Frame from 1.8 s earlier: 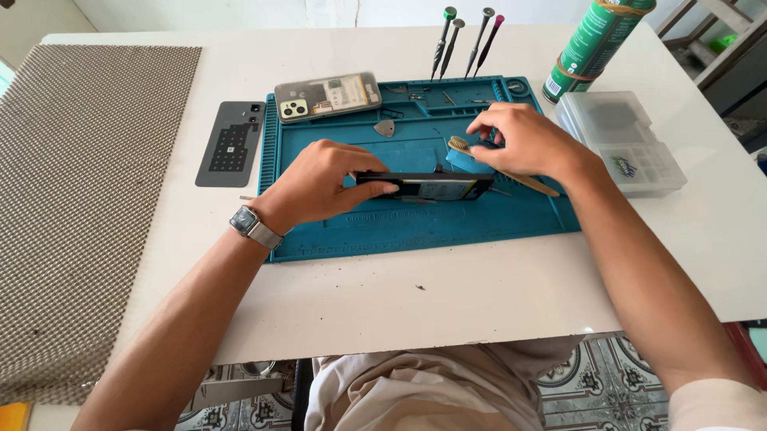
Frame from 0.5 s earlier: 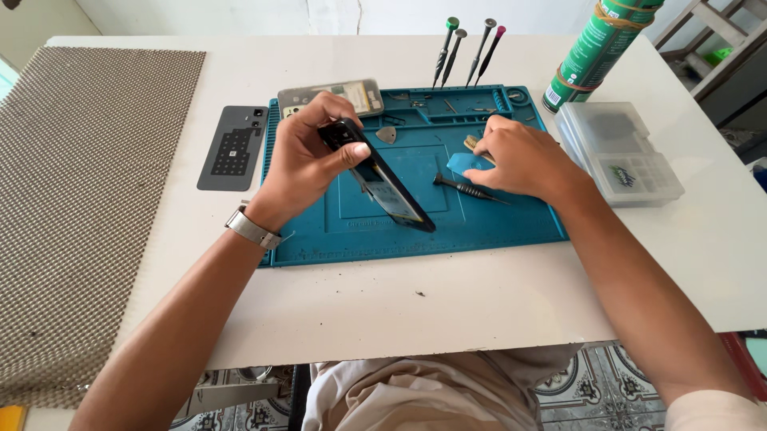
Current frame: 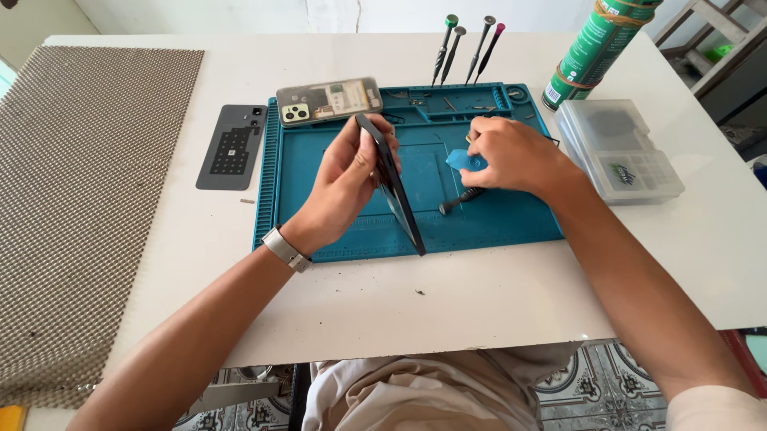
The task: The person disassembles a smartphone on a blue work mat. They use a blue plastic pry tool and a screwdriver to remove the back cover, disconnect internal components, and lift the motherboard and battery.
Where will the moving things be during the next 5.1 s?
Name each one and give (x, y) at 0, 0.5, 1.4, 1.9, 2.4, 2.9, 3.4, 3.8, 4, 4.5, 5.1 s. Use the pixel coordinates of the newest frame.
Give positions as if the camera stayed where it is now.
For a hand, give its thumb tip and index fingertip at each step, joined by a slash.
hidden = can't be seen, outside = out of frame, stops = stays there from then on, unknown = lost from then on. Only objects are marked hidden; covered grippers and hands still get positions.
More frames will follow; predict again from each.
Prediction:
opened smartphone with exposed battery: (391, 186) (397, 189) (397, 189) (394, 191) (391, 191) (385, 182) (384, 164) (382, 160) (383, 161) (368, 151) (356, 148)
blue plastic pry tool: (465, 160) (453, 128) (446, 183) (444, 183) (437, 189) (428, 198) (437, 182) (446, 198) (448, 202) (444, 196) (424, 204)
black plastic phone midframe: (391, 184) (397, 188) (397, 188) (394, 190) (391, 190) (384, 181) (384, 163) (382, 159) (383, 160) (368, 149) (356, 148)
dark-handled screwdriver: (463, 199) (485, 226) stops
left hand: (372, 135)/(392, 132) (387, 161)/(400, 153) (392, 167)/(399, 162) (392, 174)/(395, 164) (388, 172)/(394, 164) (363, 142)/(382, 148) (392, 180)/(381, 130) (393, 175)/(382, 132) (394, 175)/(382, 134) (377, 150)/(362, 137) (351, 135)/(346, 107)
right hand: (467, 178)/(474, 155) (450, 131)/(456, 133) (436, 179)/(443, 178) (433, 183)/(433, 176) (424, 197)/(432, 192) (414, 210)/(421, 206) (421, 182)/(429, 191) (434, 203)/(426, 201) (435, 211)/(430, 208) (428, 203)/(431, 200) (414, 197)/(415, 202)

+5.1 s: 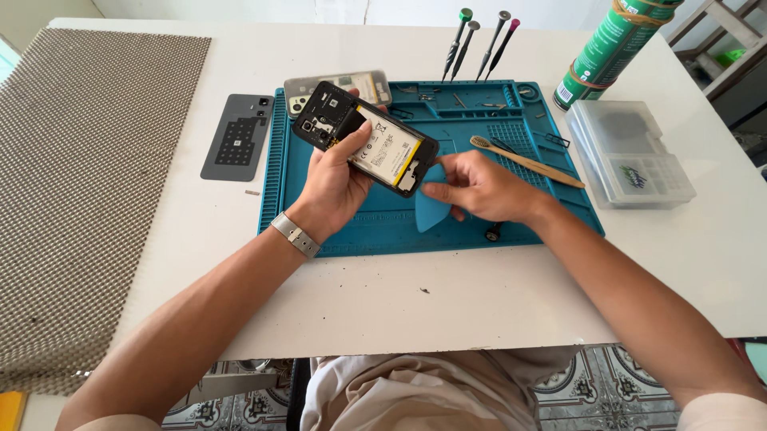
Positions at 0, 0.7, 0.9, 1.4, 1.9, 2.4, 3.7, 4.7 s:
opened smartphone with exposed battery: (366, 139) (360, 140) (359, 142) (360, 143) (352, 137) (352, 136) (350, 140) (354, 148)
blue plastic pry tool: (433, 199) (410, 208) (410, 210) (398, 224) (409, 204) (409, 206) (398, 212) (403, 211)
black plastic phone midframe: (366, 139) (360, 140) (359, 142) (360, 143) (352, 137) (352, 136) (350, 140) (354, 148)
left hand: (362, 125)/(357, 97) (356, 123)/(358, 114) (355, 126)/(356, 109) (357, 125)/(360, 122) (344, 120)/(352, 120) (345, 118)/(354, 115) (346, 123)/(352, 125) (349, 130)/(352, 130)
right hand: (423, 192)/(424, 196) (406, 204)/(404, 205) (406, 207)/(404, 207) (393, 218)/(399, 227) (406, 192)/(395, 193) (405, 192)/(394, 195) (398, 201)/(392, 207) (395, 198)/(389, 201)

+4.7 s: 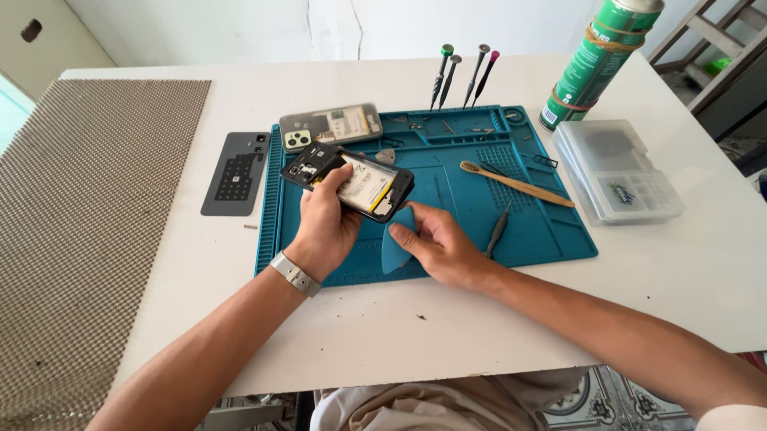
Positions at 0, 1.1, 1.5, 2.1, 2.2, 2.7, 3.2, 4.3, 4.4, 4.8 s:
opened smartphone with exposed battery: (349, 182) (370, 182) (376, 186) (393, 188) (393, 185) (394, 182) (394, 183) (393, 183) (394, 184) (397, 190)
blue plastic pry tool: (398, 239) (447, 209) (444, 215) stops
black plastic phone midframe: (349, 182) (370, 182) (376, 186) (393, 188) (393, 185) (394, 182) (394, 183) (393, 183) (394, 184) (397, 190)
left hand: (343, 166)/(346, 165) (296, 150)/(375, 152) (320, 153)/(372, 163) (367, 162)/(353, 139) (404, 192)/(346, 127) (408, 206)/(350, 128) (406, 207)/(347, 124) (401, 205)/(339, 131) (400, 206)/(343, 132) (401, 205)/(354, 145)
right hand: (390, 228)/(385, 230) (443, 180)/(448, 159) (418, 213)/(420, 205) (424, 219)/(425, 212) (424, 218)/(427, 212) (422, 206)/(436, 210) (418, 206)/(430, 204) (418, 204)/(426, 201) (423, 209)/(428, 205) (449, 175)/(453, 176)

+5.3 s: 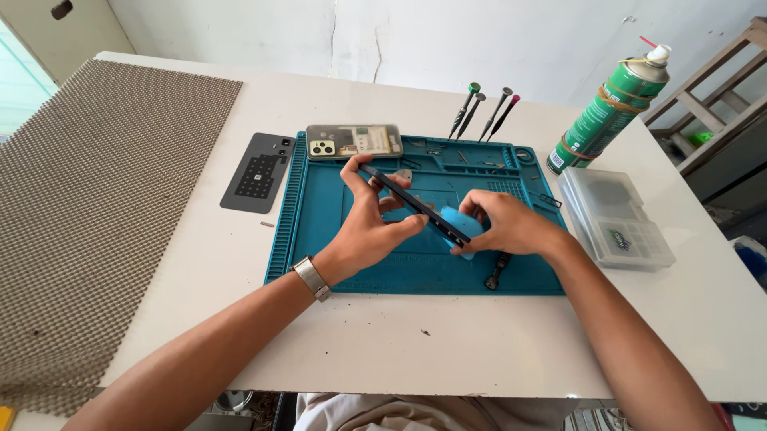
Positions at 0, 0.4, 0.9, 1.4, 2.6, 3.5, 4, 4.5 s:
blue plastic pry tool: (460, 229) (463, 182) (429, 220) (421, 222) (440, 220) (426, 241) (428, 235) (430, 234)
black plastic phone midframe: (416, 205) (413, 199) (403, 194) (407, 196) (405, 205) (416, 212) stops
left hand: (416, 221)/(376, 159) (413, 209)/(368, 163) (415, 218)/(373, 166) (418, 229)/(381, 166) (410, 226)/(415, 207) (397, 213)/(399, 195) (397, 211)/(398, 196) (403, 216)/(404, 200)
right hand: (457, 256)/(466, 224) (459, 194)/(459, 181) (434, 229)/(426, 205) (432, 240)/(427, 209) (441, 235)/(444, 215) (431, 244)/(447, 255) stops

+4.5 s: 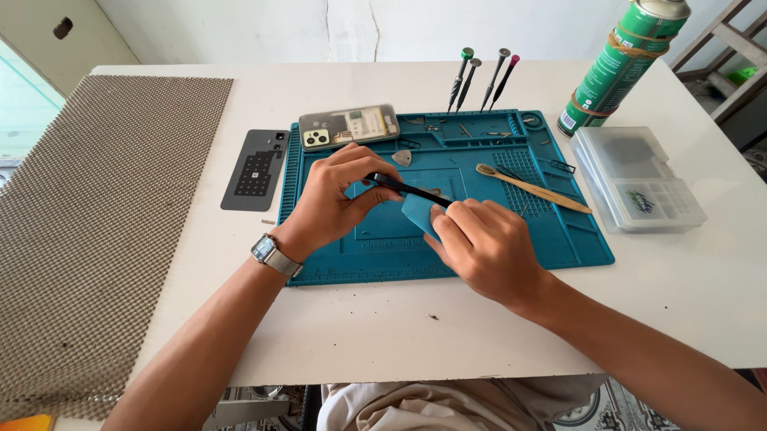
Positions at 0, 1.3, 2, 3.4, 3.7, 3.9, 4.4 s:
opened smartphone with exposed battery: (415, 192) (410, 184) (412, 186) (434, 200) (422, 193) stops
blue plastic pry tool: (421, 214) (418, 221) (412, 224) (419, 239) (429, 226) (434, 219) (440, 231)
black plastic phone midframe: (415, 190) (410, 183) (412, 184) (434, 199) (423, 189) stops
left hand: (398, 198)/(397, 180) (389, 186)/(386, 168) (391, 187)/(386, 170) (417, 209)/(414, 192) (417, 209)/(415, 185) stops
right hand: (430, 220)/(449, 229) (425, 219)/(434, 226) (417, 222)/(433, 237) (425, 229)/(448, 256) (450, 227)/(438, 205) (451, 220)/(436, 189) (434, 215)/(432, 194)

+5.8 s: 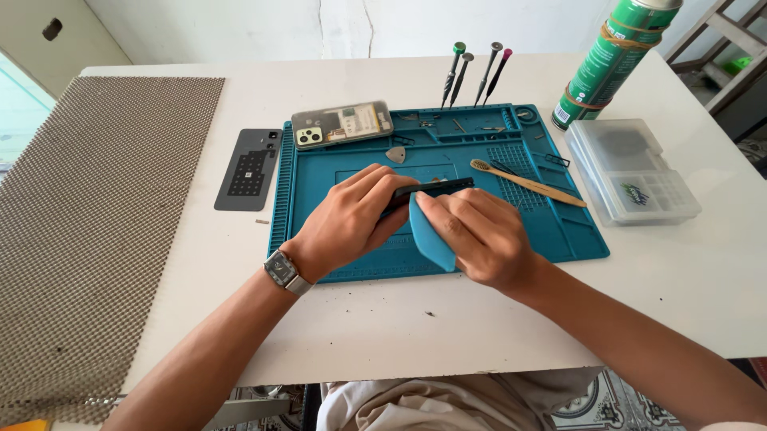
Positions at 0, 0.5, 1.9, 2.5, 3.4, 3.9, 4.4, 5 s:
opened smartphone with exposed battery: (424, 192) (424, 193) (400, 212) (413, 205) (410, 198) (411, 208) (413, 215) (438, 213)
blue plastic pry tool: (431, 233) (434, 236) (448, 232) (459, 209) (464, 193) (482, 174) (514, 141) (524, 135)
black plastic phone midframe: (424, 188) (424, 191) (400, 210) (416, 201) (410, 194) (420, 186) (449, 146) (459, 134)
left hand: (412, 208)/(411, 186) (413, 211)/(411, 190) (416, 233)/(405, 182) (421, 226)/(405, 152) (398, 232)/(399, 150) (398, 230)/(375, 132) (403, 245)/(383, 194) (429, 243)/(406, 189)
right hand: (425, 215)/(420, 192) (418, 220)/(421, 197) (420, 229)/(420, 209) (436, 205)/(435, 196) (436, 241)/(446, 183) (448, 220)/(472, 177) (474, 164)/(493, 150) (483, 156)/(503, 145)

